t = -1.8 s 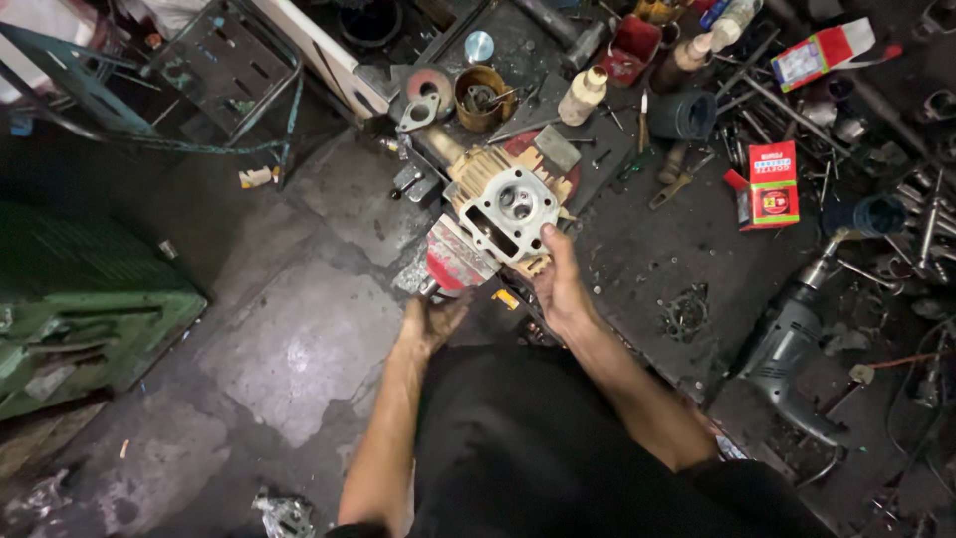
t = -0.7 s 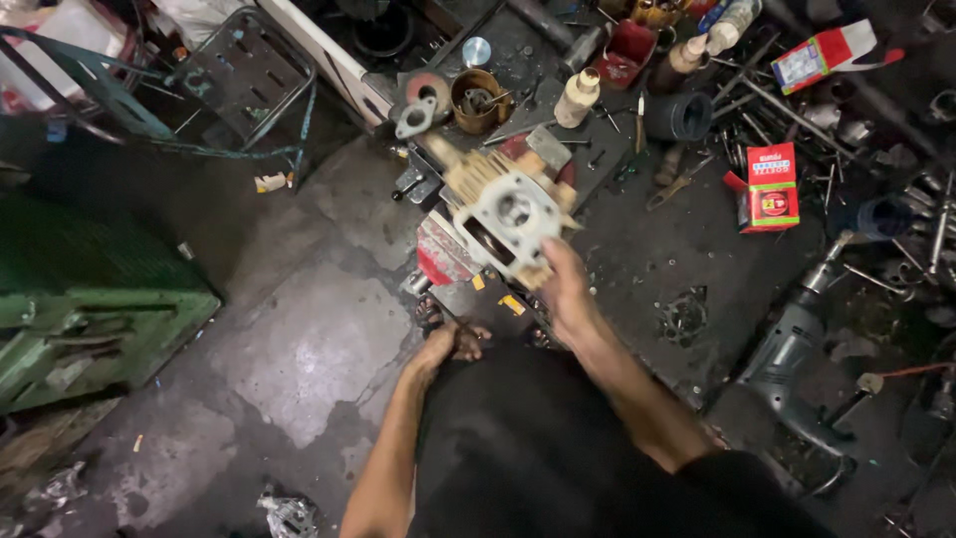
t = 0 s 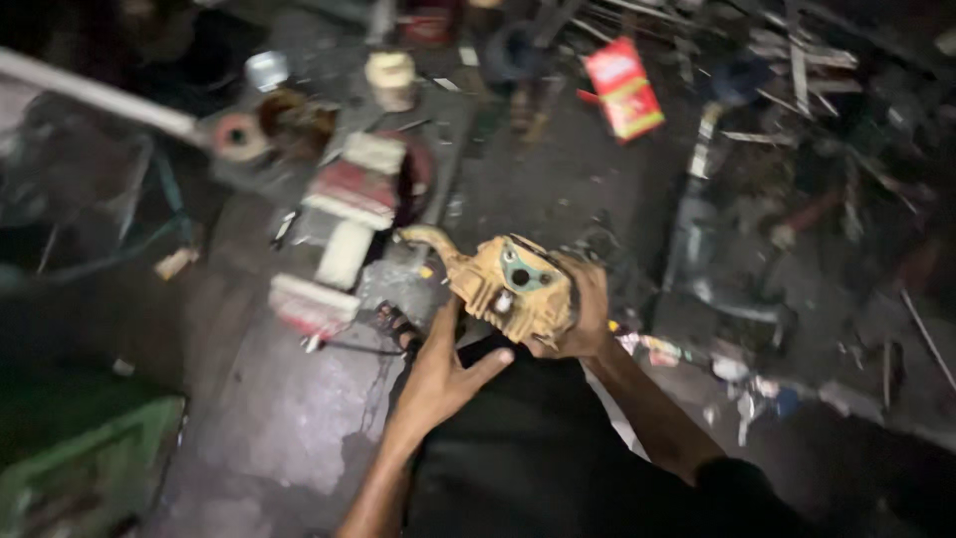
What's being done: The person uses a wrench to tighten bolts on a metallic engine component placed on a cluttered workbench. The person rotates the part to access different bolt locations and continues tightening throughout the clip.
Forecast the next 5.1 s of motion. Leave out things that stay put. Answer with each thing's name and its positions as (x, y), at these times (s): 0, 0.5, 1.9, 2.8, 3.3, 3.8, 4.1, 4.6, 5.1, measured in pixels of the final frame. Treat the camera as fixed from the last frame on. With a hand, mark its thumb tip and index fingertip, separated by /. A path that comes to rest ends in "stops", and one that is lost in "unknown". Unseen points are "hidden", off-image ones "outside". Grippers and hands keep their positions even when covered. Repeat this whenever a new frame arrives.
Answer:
tan engine cylinder head with curved pipe: (515, 290) (558, 219) (567, 243) (565, 244) stops
steel engine valve used as a tool: hidden hidden hidden (594, 259) (586, 266) (578, 273) (608, 264) (604, 259) (669, 278)
left hand: (506, 351)/(459, 282) (576, 261)/(528, 197) (571, 270)/(546, 206) (570, 269)/(548, 204) (565, 268)/(543, 203) (563, 266)/(543, 197) (563, 268)/(543, 200) (559, 265)/(543, 198) (553, 273)/(540, 206)
right hand: (520, 333)/(562, 262) (563, 302)/(595, 246) (708, 260)/(715, 247) (614, 272)/(614, 268) (654, 271)/(641, 269) (603, 284)/(602, 280) (614, 278)/(610, 285) (614, 276)/(611, 282) (634, 274)/(625, 274)

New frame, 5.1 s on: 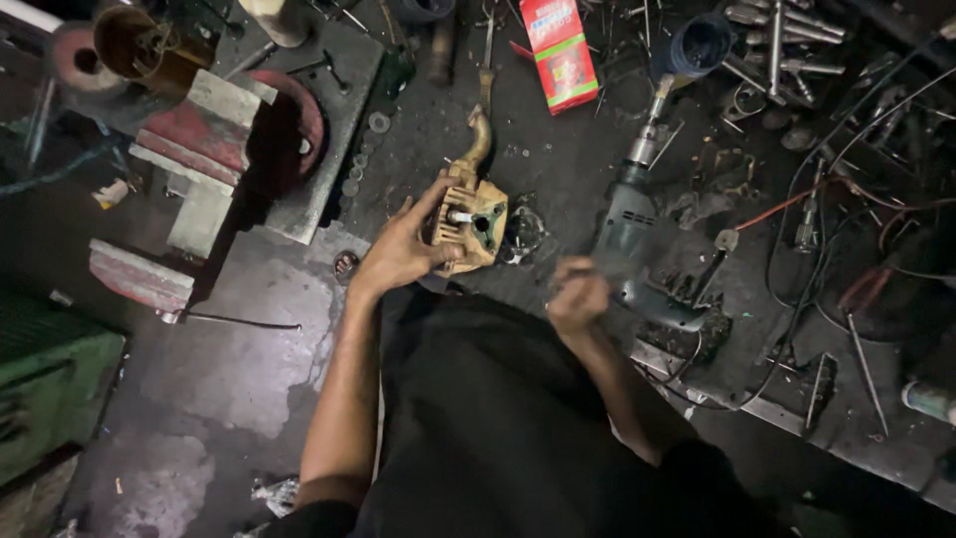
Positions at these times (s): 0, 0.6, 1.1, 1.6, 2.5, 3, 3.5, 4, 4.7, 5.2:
steel engine valve used as a tool: (605, 266) (625, 245) (567, 237) (512, 228) (595, 245) (510, 243) (620, 246) (584, 269) (621, 266) (534, 229)
right hand: (565, 259)/(558, 256) (579, 254)/(574, 250) (565, 269)/(556, 258) (524, 247)/(529, 251) (562, 253)/(554, 250) (530, 269)/(530, 263) (586, 277)/(579, 268) (569, 271)/(572, 269) (582, 265)/(575, 255) (549, 259)/(551, 264)

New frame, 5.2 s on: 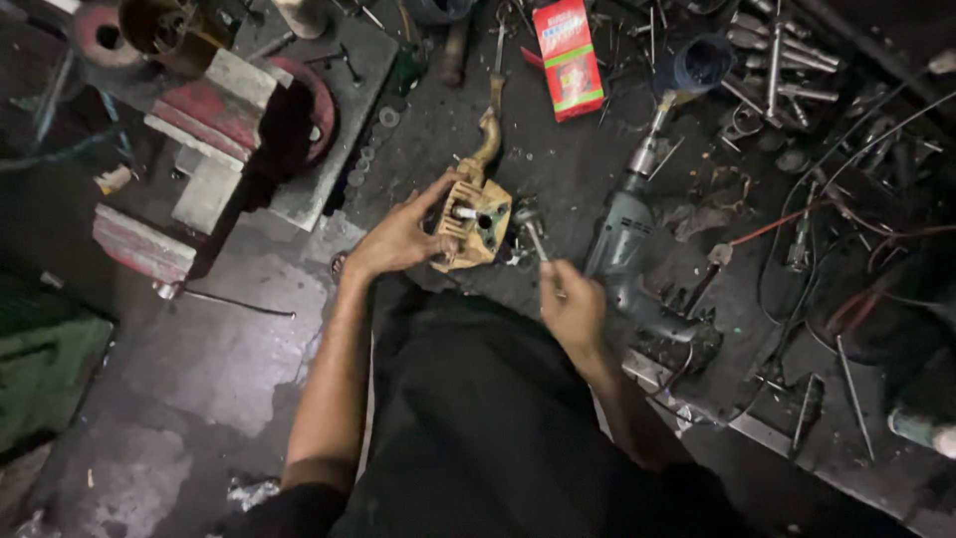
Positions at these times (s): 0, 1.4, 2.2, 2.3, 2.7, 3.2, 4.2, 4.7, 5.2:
tan engine cylinder head with curved pipe: (474, 223) (475, 226) (473, 219) (475, 223) (471, 223) (475, 232) (486, 207) (491, 208) (498, 215)
steel engine valve used as a tool: (535, 239) (548, 230) (600, 226) (529, 227) (532, 227) (611, 206) (586, 183) (550, 201) (536, 221)
left hand: (460, 252)/(461, 175) (460, 252)/(461, 172) (460, 247)/(457, 168) (460, 247)/(457, 168) (460, 247)/(461, 165) (480, 230)/(469, 160) (491, 203)/(496, 178) (502, 186)/(503, 169) (482, 189)/(501, 171)
right hand: (548, 268)/(549, 274) (564, 254)/(563, 246) (583, 254)/(585, 238) (556, 247)/(558, 237) (547, 253)/(549, 247) (603, 219)/(581, 211) (573, 202)/(567, 197) (543, 227)/(539, 212) (543, 237)/(546, 222)

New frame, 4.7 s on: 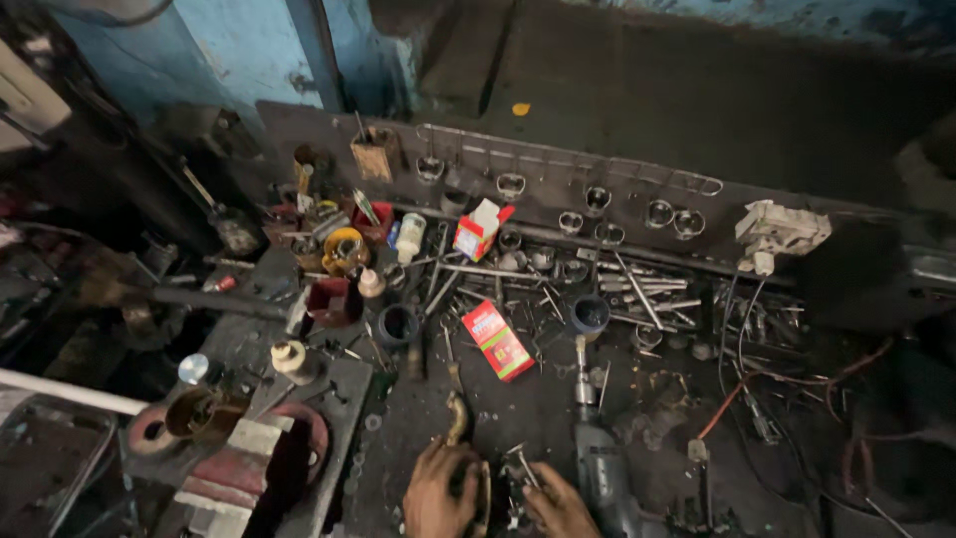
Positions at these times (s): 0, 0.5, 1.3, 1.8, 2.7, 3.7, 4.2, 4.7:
tan engine cylinder head with curved pipe: (469, 493) (475, 498) (463, 512) (465, 512) (463, 513) stops
steel engine valve used as a tool: (526, 466) (515, 492) (506, 509) (549, 503) (546, 519) (523, 519) (555, 524) outside
left hand: (474, 470)/(471, 454) (456, 479)/(467, 458) (440, 491)/(456, 471) (442, 494)/(454, 475) (440, 492)/(453, 473) (433, 513)/(455, 481) stops
right hand: (527, 494)/(520, 480) (525, 506)/(525, 490) (519, 530)/(521, 519) (548, 512)/(542, 506) (550, 537)/outside (538, 537)/(538, 532) outside outside

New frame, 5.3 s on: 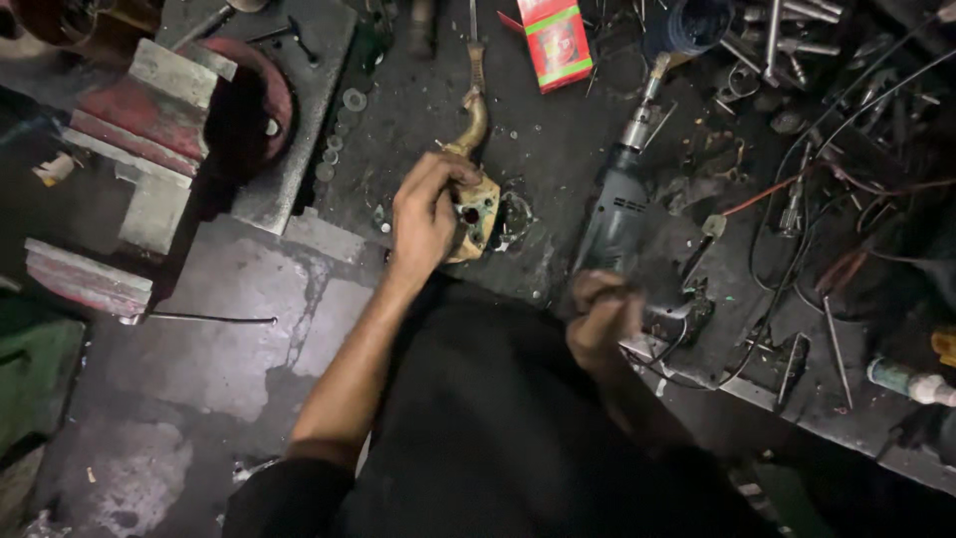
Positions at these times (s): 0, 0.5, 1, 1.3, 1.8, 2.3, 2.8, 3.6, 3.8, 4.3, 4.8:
steel engine valve used as a tool: (514, 253) (515, 262) (508, 247) (653, 302) (565, 244) (513, 246) (521, 241) (507, 257) (601, 272) hidden hidden
left hand: (436, 193)/(467, 177) (437, 190)/(464, 178) (432, 185)/(459, 174) (435, 185)/(460, 176) (438, 186)/(465, 175) (441, 190)/(466, 181) (436, 187)/(462, 178) (436, 185)/(460, 175) (435, 183)/(458, 174) (436, 172)/(454, 159) (435, 172)/(454, 160)
right hand: (604, 286)/(594, 272) (545, 275)/(542, 267) (524, 277)/(521, 268) (597, 274)/(588, 257) (577, 273)/(558, 260) (544, 266)/(547, 260) (541, 275)/(540, 267) (539, 288)/(539, 277) (586, 293)/(581, 276) (569, 290)/(560, 281) (584, 289)/(575, 281)

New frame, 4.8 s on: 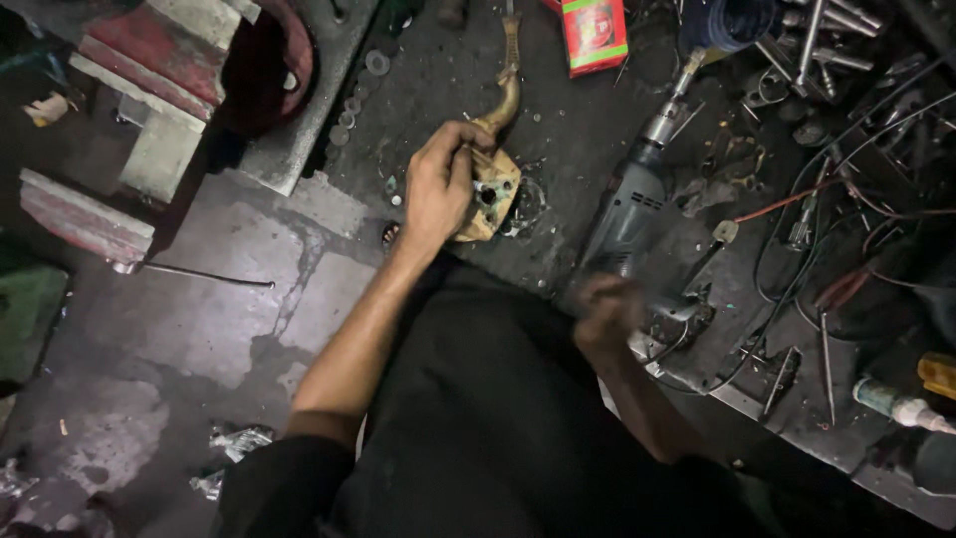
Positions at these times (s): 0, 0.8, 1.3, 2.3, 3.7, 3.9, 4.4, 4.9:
steel engine valve used as a tool: hidden (621, 250) (523, 240) (616, 254) (576, 262) (525, 244) (542, 242) (597, 270)
right hand: (593, 285)/(584, 276) (593, 268)/(578, 267) (561, 266)/(559, 255) (586, 266)/(573, 252) (562, 264)/(558, 260) (549, 276)/(547, 267) (557, 275)/(553, 270) (564, 276)/(561, 268)

